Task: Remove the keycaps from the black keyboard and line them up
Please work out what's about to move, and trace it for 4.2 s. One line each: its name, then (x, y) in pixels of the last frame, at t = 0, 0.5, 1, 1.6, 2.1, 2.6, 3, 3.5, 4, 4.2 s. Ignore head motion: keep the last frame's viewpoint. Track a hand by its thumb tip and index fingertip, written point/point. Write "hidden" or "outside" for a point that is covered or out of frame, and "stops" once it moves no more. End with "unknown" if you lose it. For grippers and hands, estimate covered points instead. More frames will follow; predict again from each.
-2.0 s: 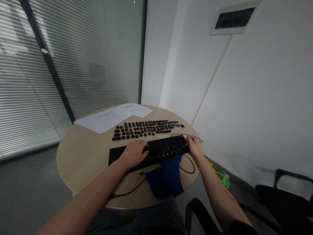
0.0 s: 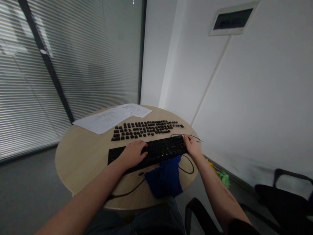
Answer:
wire keycap puller: (185, 140) (186, 140) (188, 139) (159, 143) (158, 144) (158, 143) (161, 141) (155, 147) (159, 143) (172, 131)
black keycap: hidden hidden hidden hidden hidden (150, 144) (148, 145) (150, 147) (152, 143) (166, 131)
left hand: (146, 152)/(147, 148) (146, 152)/(147, 148) (146, 152)/(147, 148) (148, 146)/(149, 145) (147, 148)/(149, 147) (147, 147)/(150, 146) (145, 148)/(147, 146) (149, 151)/(149, 151) (149, 148)/(149, 148) (149, 146)/(148, 148)
right hand: (184, 135)/(183, 141) (185, 135)/(185, 141) (185, 133)/(184, 139) (156, 137)/(156, 144) (156, 139)/(155, 145) (158, 139)/(156, 146) (162, 140)/(157, 140) (152, 149)/(149, 147) (156, 144)/(154, 141) (166, 133)/(166, 131)

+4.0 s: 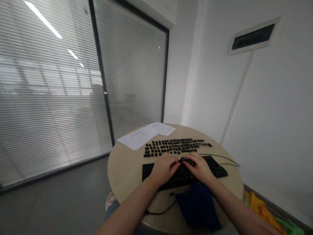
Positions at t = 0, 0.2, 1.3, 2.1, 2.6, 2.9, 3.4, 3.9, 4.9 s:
wire keycap puller: (188, 161) (201, 149) hidden (222, 158) (223, 159) (224, 159) (227, 159) (223, 159) (223, 160)
black keycap: (181, 160) (195, 148) (202, 146) hidden hidden hidden hidden hidden hidden
left hand: (179, 164)/(179, 165) (179, 162)/(178, 164) (179, 165)/(178, 167) (181, 172)/(179, 164) stops
right hand: (185, 161)/(183, 158) (195, 150)/(194, 148) (203, 146)/(203, 147) (217, 148)/(223, 158) (217, 148)/(223, 157) (219, 147)/(224, 157) (226, 147)/(228, 158) (218, 147)/(223, 158) (218, 149)/(223, 159)

